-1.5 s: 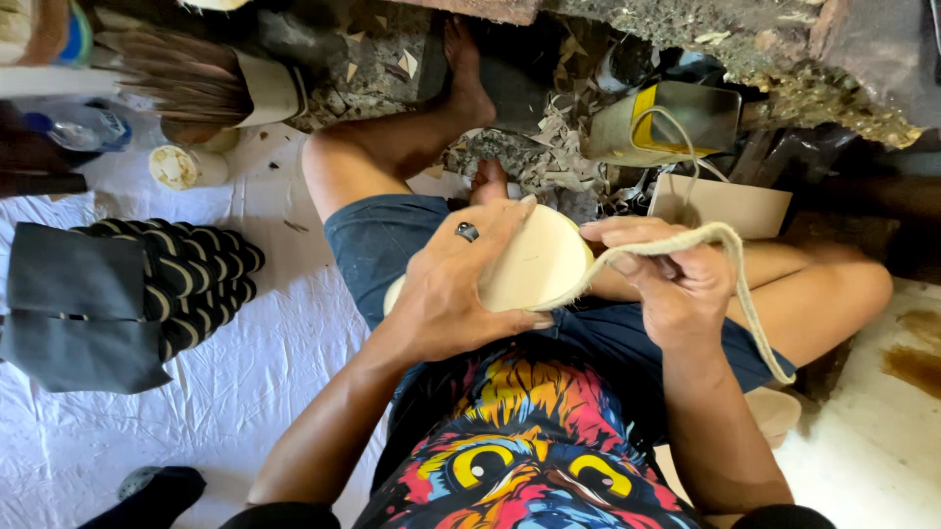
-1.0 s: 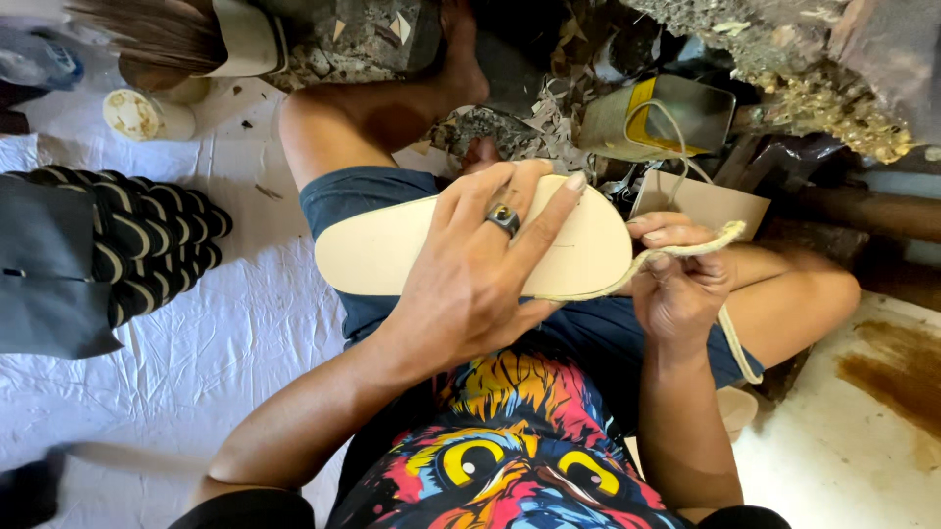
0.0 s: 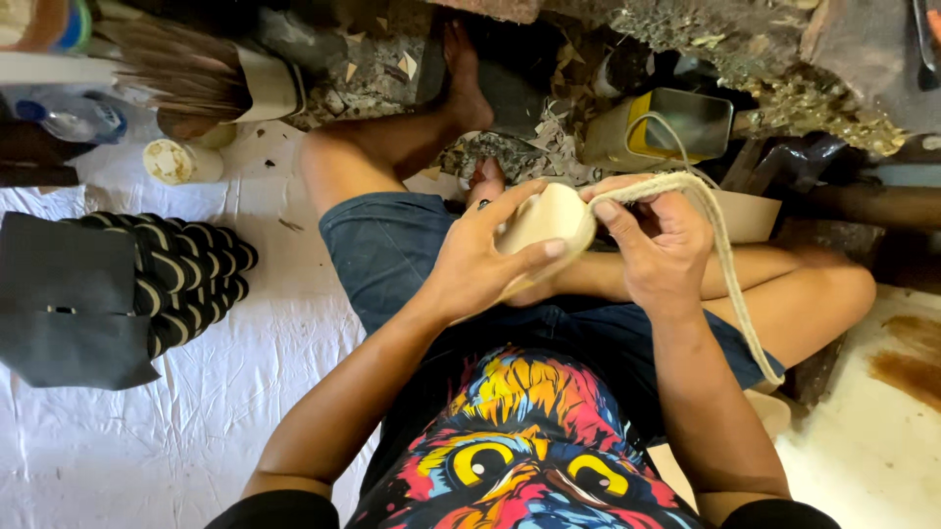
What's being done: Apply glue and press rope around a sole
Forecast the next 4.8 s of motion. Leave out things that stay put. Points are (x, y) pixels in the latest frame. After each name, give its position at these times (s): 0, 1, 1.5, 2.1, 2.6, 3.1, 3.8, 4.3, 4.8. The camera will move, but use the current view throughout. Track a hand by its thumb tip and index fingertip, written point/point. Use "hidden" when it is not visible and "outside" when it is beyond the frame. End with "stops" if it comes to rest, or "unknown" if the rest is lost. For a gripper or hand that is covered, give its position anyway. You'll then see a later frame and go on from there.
cream shoe sole: (529, 242) (514, 256) (505, 263) (504, 260) (487, 255) (488, 261) (450, 275) (461, 272) (447, 275)
braided jute rope: (700, 191) (718, 306) (682, 255) (683, 259) (658, 286) (646, 290) (601, 316) (608, 301) (578, 307)
left hand: (566, 253)/(547, 179) (569, 326)/(586, 219) (550, 331)/(570, 230) (564, 313)/(530, 206) (511, 317)/(505, 298) (499, 330)/(484, 319) (459, 346)/(446, 338) (446, 355)/(433, 348) (413, 353)/(397, 344)
right hand: (597, 207)/(598, 196) (625, 292)/(633, 273) (576, 263)/(584, 252) (558, 255)/(562, 243) (567, 278)/(572, 263) (542, 278)/(547, 262) (485, 317)/(498, 297) (513, 295)/(524, 285) (466, 297)/(476, 292)

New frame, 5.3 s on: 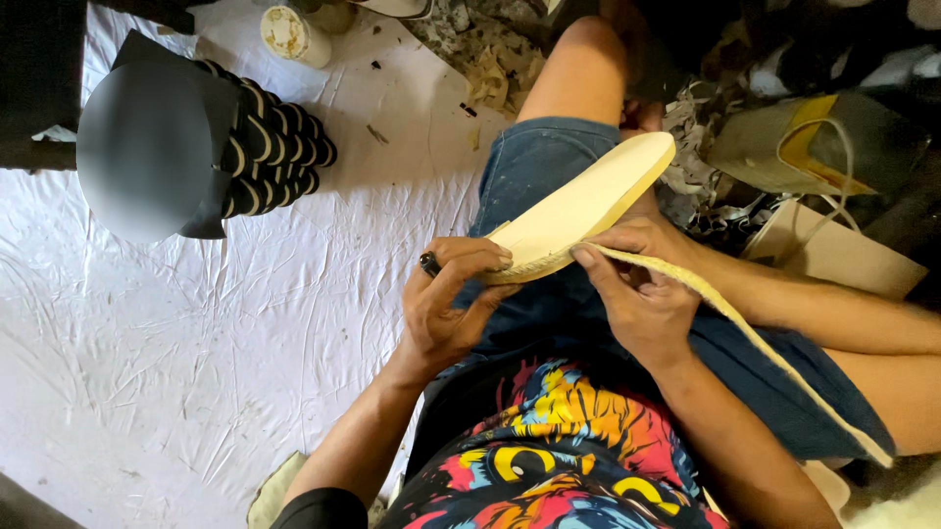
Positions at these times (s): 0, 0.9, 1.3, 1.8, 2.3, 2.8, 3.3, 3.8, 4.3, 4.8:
cream shoe sole: (581, 210) (584, 203) (583, 198) (576, 200) (586, 197) (607, 211) (657, 250) (655, 251) (649, 254) (630, 267)
braided jute rope: (713, 297) (719, 290) (719, 282) (707, 286) (705, 300) (748, 320) (807, 320) (812, 332) (801, 339) (788, 351)
left hand: (515, 281)/(501, 267) (524, 272)/(524, 248) (523, 266)/(523, 245) (513, 260)/(515, 239) (543, 250)/(537, 214) (584, 272)/(595, 204) (637, 300)/(655, 245) (636, 298)/(657, 243) (626, 299)/(649, 246) (695, 282)/(705, 213)
right hand: (571, 244)/(587, 245) (615, 227)/(628, 220) (606, 216)/(621, 209) (587, 212)/(628, 196) (566, 222)/(597, 185) (625, 262)/(638, 244) (725, 262)/(735, 252) (725, 248)/(735, 244) (716, 245)/(729, 242) (706, 254)/(721, 250)

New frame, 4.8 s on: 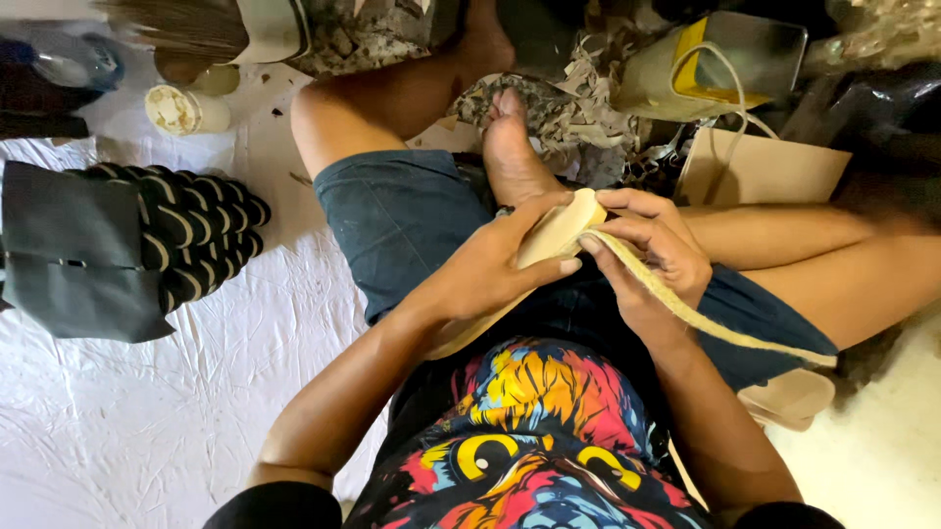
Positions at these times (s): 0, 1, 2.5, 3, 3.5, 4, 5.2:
cream shoe sole: (522, 264) (515, 273) (564, 273) (541, 260) (542, 221) (488, 240) (469, 245)
braided jute rope: (679, 306) (686, 306) (776, 316) (763, 304) (750, 294) (700, 272) (616, 346)
left hand: (581, 263)/(579, 190) (586, 265)/(587, 179) (611, 340)/(677, 245) (574, 323)/(649, 251) (603, 299)/(593, 191) (515, 295)/(510, 290) (442, 338)/(430, 327)
right hand: (585, 232)/(596, 226) (588, 240)/(598, 230) (691, 279)/(696, 263) (662, 270)/(666, 258) (624, 232)/(635, 224) (604, 258)/(614, 242) (482, 317)/(488, 302)

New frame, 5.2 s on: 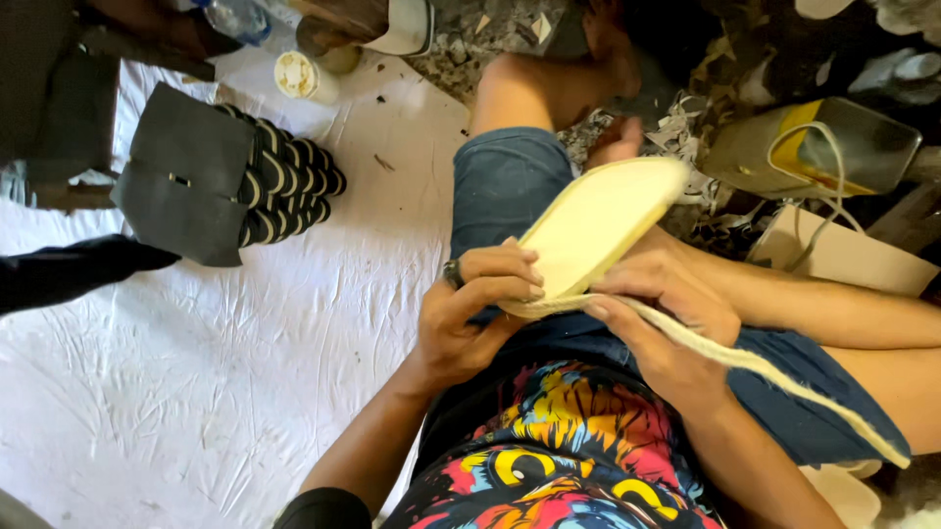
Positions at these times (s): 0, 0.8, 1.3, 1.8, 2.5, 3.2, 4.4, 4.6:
cream shoe sole: (595, 228) (590, 222) (590, 217) (614, 208) (611, 207) (629, 197) stops
braided jute rope: (720, 353) (703, 326) (688, 326) (712, 317) (707, 315) (711, 317) (741, 294) (741, 297)
left hand: (544, 308)/(537, 294) (524, 293)/(516, 280) (522, 285)/(517, 251) (533, 279)/(541, 259) (528, 275)/(539, 255) (570, 248)/(569, 230) (572, 236)/(571, 228) (570, 239)/(566, 229)
right hand: (585, 299)/(596, 286) (562, 264)/(572, 261) (543, 269)/(556, 263) (602, 251)/(613, 243) (588, 242)/(605, 239) (590, 255)/(602, 239) (640, 208)/(653, 207) (633, 209)/(651, 207)

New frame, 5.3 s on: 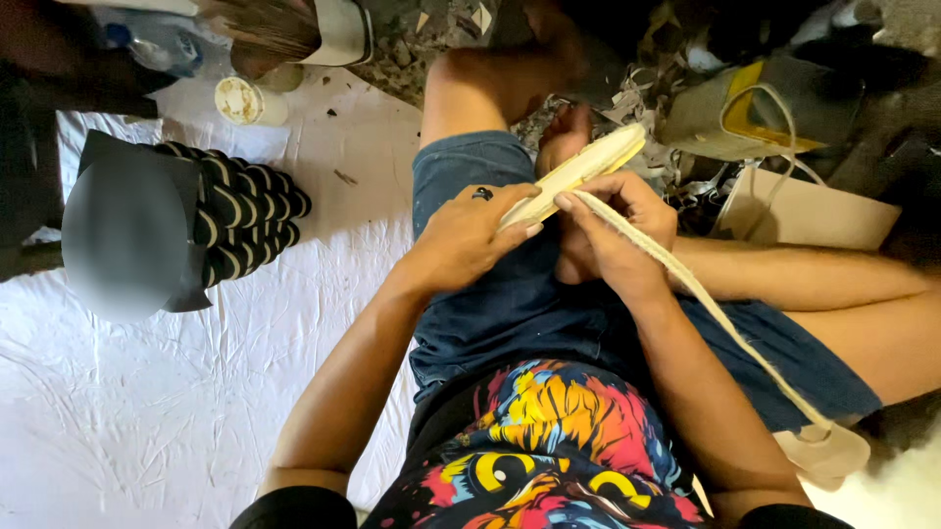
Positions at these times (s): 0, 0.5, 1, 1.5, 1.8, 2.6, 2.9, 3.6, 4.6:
cream shoe sole: (573, 175) (577, 176) (560, 214) (645, 186) (625, 183) (627, 180) (627, 185) (628, 186) (599, 178)
braided jute rope: (691, 284) (692, 291) (695, 298) (698, 322) (692, 317) (687, 311) (687, 309) (694, 308) (700, 303)
left hand: (534, 224)/(543, 191) (547, 218)/(551, 189) (499, 296)/(481, 247) (545, 273)/(503, 187) (526, 255)/(514, 206) (560, 276)/(522, 190) (554, 276)/(521, 193) (549, 266)/(521, 190) (567, 273)/(534, 178)
right hand: (564, 194)/(581, 188) (563, 196)/(582, 190) (608, 219)/(629, 211) (614, 216)/(637, 191) (623, 213)/(628, 200) (626, 205)/(632, 190) (624, 212)/(629, 199) (600, 214)/(618, 199) (585, 232)/(594, 213)

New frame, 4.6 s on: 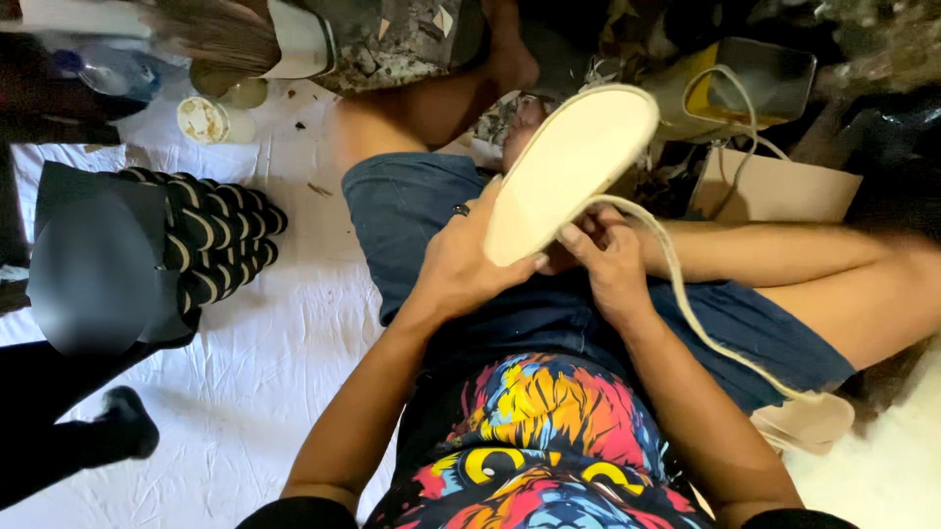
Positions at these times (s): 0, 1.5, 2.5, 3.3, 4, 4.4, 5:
cream shoe sole: (569, 170) (501, 237) (498, 233) (499, 225) (490, 233) (500, 229) (501, 215)
braided jute rope: (678, 287) (644, 239) (843, 192) (771, 193) (733, 191) (724, 192) (704, 176)
orange-handled scissors: hidden hidden outside (782, 112) (605, 199) (625, 335) (605, 297)
left hand: (545, 268)/(505, 176) (558, 253)/(549, 227) (547, 233)/(545, 222) (553, 228)/(541, 212) (545, 225)/(537, 209) (543, 223)/(537, 212) (544, 200)/(539, 192)
right hand: (560, 225)/(568, 205) (580, 234)/(582, 221) (862, 197)/(863, 176) unknown

